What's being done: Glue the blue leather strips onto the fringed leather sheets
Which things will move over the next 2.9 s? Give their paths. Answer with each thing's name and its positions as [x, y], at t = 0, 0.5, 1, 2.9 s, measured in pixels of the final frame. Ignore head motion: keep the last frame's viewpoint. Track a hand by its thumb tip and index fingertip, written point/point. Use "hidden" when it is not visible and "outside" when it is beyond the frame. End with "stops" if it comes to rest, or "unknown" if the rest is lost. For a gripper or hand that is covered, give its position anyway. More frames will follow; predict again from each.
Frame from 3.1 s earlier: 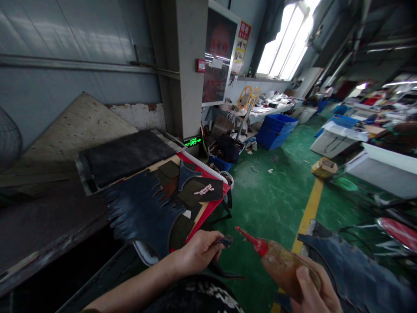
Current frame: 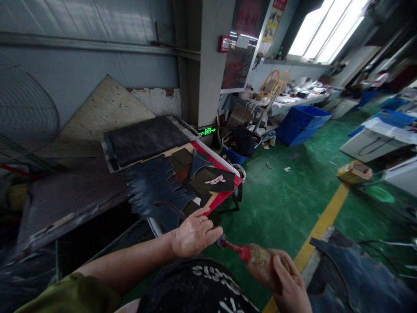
glue bottle with red nozzle: [262, 263] [255, 266] [226, 246] [181, 217]
curved blue leather strip: [186, 222] [185, 228] [212, 220] hidden
left hand: [214, 234]/[220, 232] [210, 231]/[214, 229] [224, 212]/[228, 212] unknown
right hand: [274, 265]/[270, 256] [267, 257]/[262, 254] [227, 239]/[224, 228] [184, 206]/[186, 208]

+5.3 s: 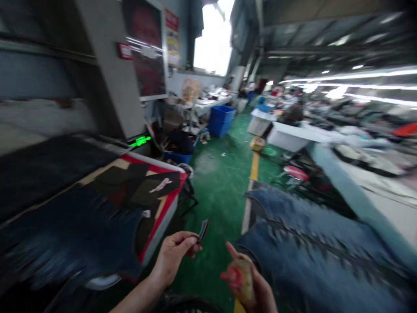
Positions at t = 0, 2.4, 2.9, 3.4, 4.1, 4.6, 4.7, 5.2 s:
glue bottle with red nozzle: [241, 280] hidden outside outside outside outside outside outside
curved blue leather strip: [202, 232] [240, 282] [245, 285] [250, 287] [257, 299] [232, 237] [228, 242] [230, 252]
left hand: [198, 237]/[199, 238] [258, 261]/[251, 271] [265, 268]/[259, 279] [267, 265]/[262, 274] [274, 281]/[268, 291] [252, 274]/[261, 274] [251, 274]/[261, 275] [247, 277]/[260, 278]

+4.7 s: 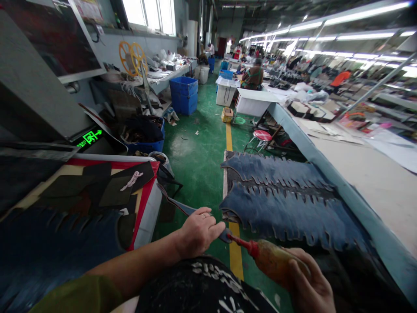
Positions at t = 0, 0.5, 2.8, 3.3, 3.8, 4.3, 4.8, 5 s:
glue bottle with red nozzle: [274, 260] [273, 255] [247, 237] [251, 220] [248, 241] [265, 251] [271, 254] [262, 248]
curved blue leather strip: [195, 215] [198, 222] [228, 208] [227, 210] [213, 216] [214, 238] [214, 239] [213, 241]
left hand: [216, 233]/[226, 230] [213, 236]/[225, 232] [221, 171]/[228, 180] [224, 226]/[222, 217] [214, 206]/[214, 209] [222, 220]/[221, 228] [224, 221]/[222, 231] [223, 223]/[221, 233]
right hand: [289, 263]/[286, 256] [286, 256]/[283, 251] [253, 227]/[243, 218] [253, 220]/[248, 212] [253, 232]/[244, 226] [277, 255]/[276, 246] [280, 264]/[284, 253] [273, 261]/[278, 251]

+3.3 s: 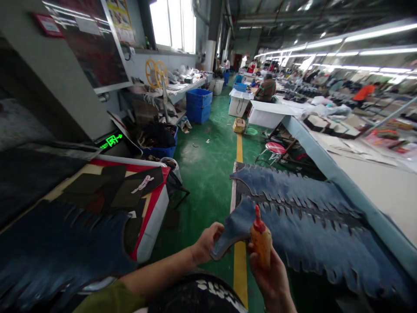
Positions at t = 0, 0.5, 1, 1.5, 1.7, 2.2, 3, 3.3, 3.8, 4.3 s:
glue bottle with red nozzle: [261, 243] [257, 267] [277, 284] [285, 290] [275, 280] [271, 271] [276, 291] [279, 282] [295, 285] [285, 297]
curved blue leather strip: [236, 228] [221, 234] [221, 259] [220, 260] [219, 262] [219, 265] [219, 268] [219, 273] [223, 269] [204, 238]
left hand: [232, 246]/[230, 235] [223, 223]/[222, 225] [230, 240]/[229, 248] [233, 242]/[229, 252] [232, 243]/[229, 254] [232, 247]/[228, 256] [235, 249]/[231, 257] [235, 254]/[230, 263] [236, 257]/[233, 268] [222, 255]/[233, 250]
right hand: [264, 243]/[259, 232] [264, 257]/[254, 249] [292, 292]/[291, 280] [296, 305]/[302, 292] [287, 299]/[294, 288] [281, 285]/[287, 276] [286, 307]/[290, 297] [289, 297]/[295, 287] [309, 296]/[308, 284] [302, 301]/[297, 290]

